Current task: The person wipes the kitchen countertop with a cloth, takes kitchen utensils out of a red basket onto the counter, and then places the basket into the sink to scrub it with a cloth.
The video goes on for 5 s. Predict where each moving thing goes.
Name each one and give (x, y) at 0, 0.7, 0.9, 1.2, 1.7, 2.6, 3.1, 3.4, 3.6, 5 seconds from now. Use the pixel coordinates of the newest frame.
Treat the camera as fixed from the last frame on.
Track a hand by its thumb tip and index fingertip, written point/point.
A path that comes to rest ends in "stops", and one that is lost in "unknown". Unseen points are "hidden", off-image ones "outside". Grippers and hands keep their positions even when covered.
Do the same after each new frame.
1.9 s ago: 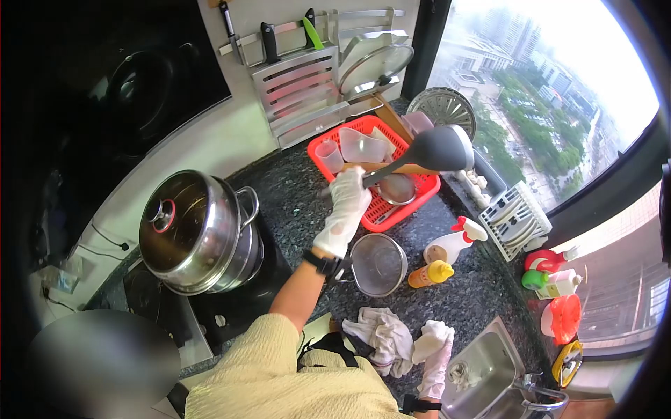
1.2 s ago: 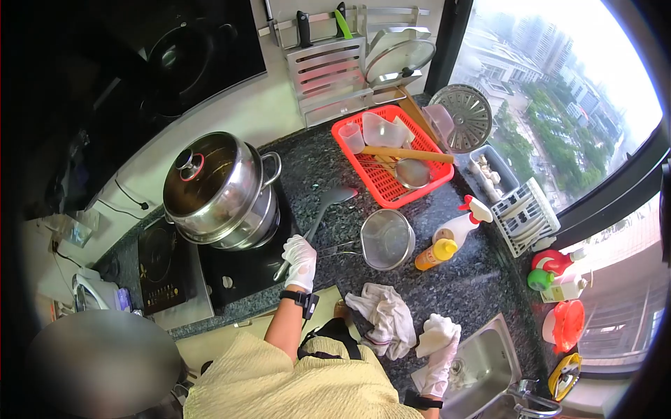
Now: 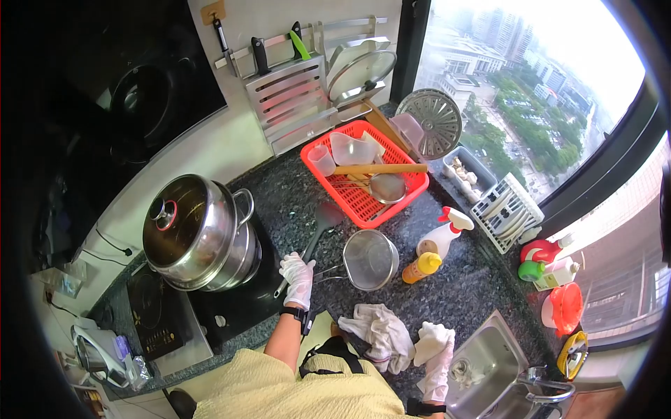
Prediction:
small white cloth: (431, 341) (430, 338) (429, 339) (427, 336) (428, 335) (445, 341) (474, 388) (465, 387) (462, 378) (458, 370)
large clear measuring jug: (353, 150) (359, 151) (354, 144) (327, 133) (293, 200) (359, 260) (447, 325) (442, 321) stops
small clear measuring cup: (322, 160) (322, 160) (322, 160) (322, 160) (322, 160) (322, 160) (322, 160) (322, 160) (322, 160) (358, 260)
left hand: (313, 263)/(297, 258) (355, 148)/(356, 143) (354, 144)/(355, 142) (326, 158)/(324, 156) (293, 229)/(292, 227) (335, 287)/(340, 284) (421, 331)/(427, 331) (417, 322)/(425, 322) (413, 322)/(426, 319) (351, 279)/(352, 275)
right hand: (454, 333)/(441, 327) (455, 333)/(443, 330) (446, 334)/(435, 332) (451, 328)/(437, 322) (452, 327)/(437, 322) (468, 335)/(458, 329) (493, 387)/(489, 381) (485, 385)/(479, 377) (485, 379)/(476, 367) (480, 366)/(473, 361)

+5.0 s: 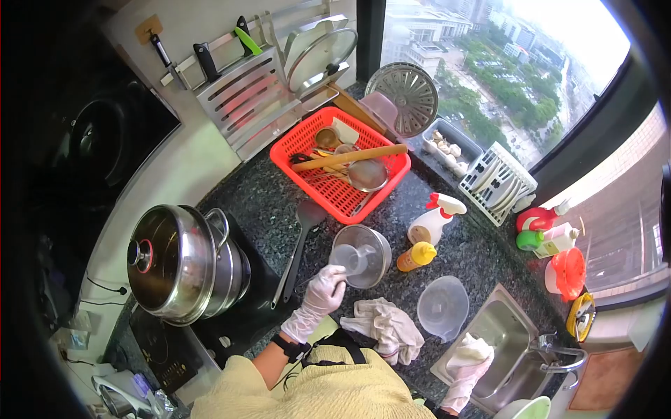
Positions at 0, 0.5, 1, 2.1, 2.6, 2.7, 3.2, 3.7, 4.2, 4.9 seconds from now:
small white cloth: (469, 353) (467, 355) (464, 360) (468, 353) (468, 348) (469, 350) (494, 299) (460, 271) stops
long wooden rolling pin: (349, 157) (349, 157) (350, 157) (315, 312) (302, 303) (299, 297) (309, 288) (299, 266) stops
left hand: (344, 283)/(344, 279) (327, 220)/(329, 215) (360, 154)/(359, 152) (315, 308)/(325, 303) (295, 302)/(305, 301) (291, 298)/(301, 297) (298, 291)/(301, 291) (299, 291)/(307, 289) (325, 191)/(323, 200) (331, 183)/(335, 184)
right hand: (490, 347)/(483, 343) (486, 352)/(479, 345) (486, 357)/(477, 350) (492, 348)/(482, 340) (490, 346)/(482, 339) (493, 348)/(485, 341) (516, 296)/(503, 295) (468, 266)/(466, 265) (459, 280)/(455, 271) (432, 312)/(430, 304)

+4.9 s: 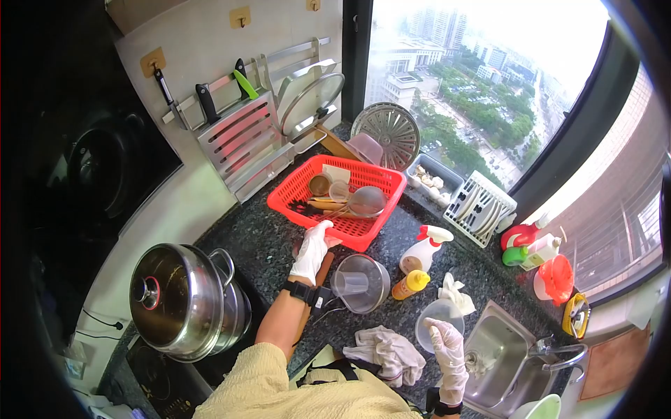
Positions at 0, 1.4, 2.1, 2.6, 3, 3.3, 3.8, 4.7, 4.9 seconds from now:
red plastic basket: (338, 201) (351, 317) (432, 398) (433, 407) (410, 411) (391, 414) outside stops
small metal mesh strainer: (366, 202) (366, 202) (366, 202) (434, 390) (427, 395) (429, 391) (454, 320) (437, 308) (438, 313)
left hand: (328, 223)/(331, 223) (323, 392)/(315, 373) outside outside outside outside outside outside outside
right hand: (432, 330)/(429, 323) (461, 408)/(457, 403) outside (433, 406)/(434, 403) (413, 418)/(413, 414) outside/(429, 414) (468, 354)/(468, 353) (425, 332)/(423, 329) (430, 335)/(424, 330)

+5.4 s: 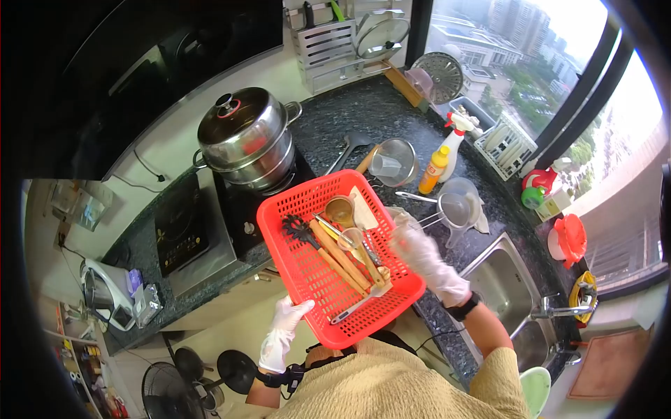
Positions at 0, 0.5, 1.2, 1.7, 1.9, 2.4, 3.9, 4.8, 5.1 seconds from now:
red plastic basket: (341, 257) (342, 261) (344, 254) (340, 256) (341, 255) (351, 261) (313, 247) (322, 252) (323, 253)
wooden ladle: (347, 222) (366, 229) (482, 220) (461, 217) stops
bunch of wooden-handled utensils with pasta server: (334, 255) (334, 255) (334, 255) (334, 255) (334, 255) (344, 246) (454, 302) (438, 259) (433, 253)
left hand: (312, 304)/(311, 293) (311, 305)/(310, 296) (308, 299)/(307, 288) (310, 302)/(310, 293) (310, 301)/(310, 291) (321, 304)/(321, 294) (275, 289)/(276, 280) (289, 296)/(288, 285) (291, 295)/(292, 286)
right hand: (398, 244)/(399, 238) (376, 265)/(382, 254) (456, 236)/(468, 234) (460, 240)/(471, 236) (428, 240)/(432, 231) (348, 267)/(363, 242) (443, 311)/(443, 310) (425, 255)/(441, 247) (444, 254)/(451, 250)

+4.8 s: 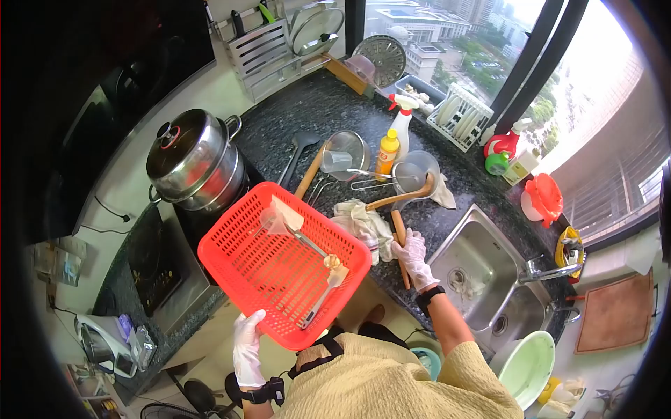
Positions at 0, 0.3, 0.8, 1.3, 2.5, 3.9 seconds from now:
red plastic basket: (284, 263) (285, 264) (291, 264) (294, 263) (295, 261) (316, 262)
bunch of wooden-handled utensils with pasta server: (403, 248) (383, 243) stops
small metal utensil: (308, 242) (308, 242) (308, 242) (310, 245) (361, 173) (368, 173)
left hand: (261, 313)/(258, 302) (263, 313)/(262, 302) (272, 313)/(271, 305) (275, 312)/(274, 303) (280, 312)/(278, 303) (290, 313)/(289, 304)
right hand: (393, 244)/(408, 232) (412, 239)/(419, 234) (331, 253)/(334, 247) (315, 243)/(323, 241) (384, 173)/(386, 169) (423, 165)/(431, 164)

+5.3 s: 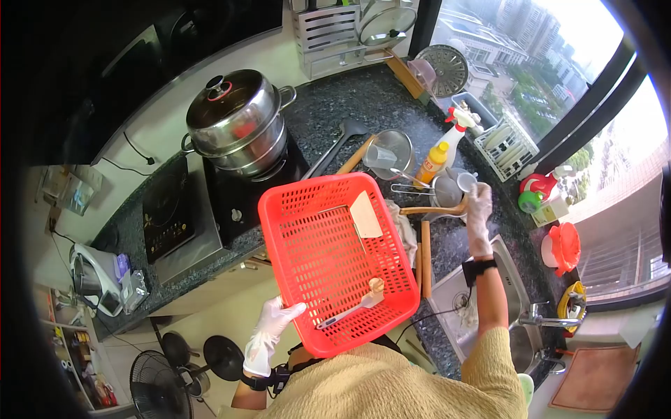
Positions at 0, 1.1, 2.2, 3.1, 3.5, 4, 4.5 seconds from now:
red plastic basket: (338, 263) (352, 260) (362, 254) (367, 258) (370, 258) (370, 261) (359, 252)
left hand: (304, 306)/(304, 296) (317, 302)/(318, 292) (325, 295)/(327, 285) (329, 297)/(331, 290) (331, 296)/(331, 287) (325, 296)/(325, 290) (323, 296)/(321, 287)
right hand: (469, 184)/(469, 189) (375, 228)/(381, 229) (408, 207)/(425, 198) (420, 212)/(425, 207) (409, 224)/(402, 202) (407, 222)/(403, 218) (412, 242)/(420, 218)

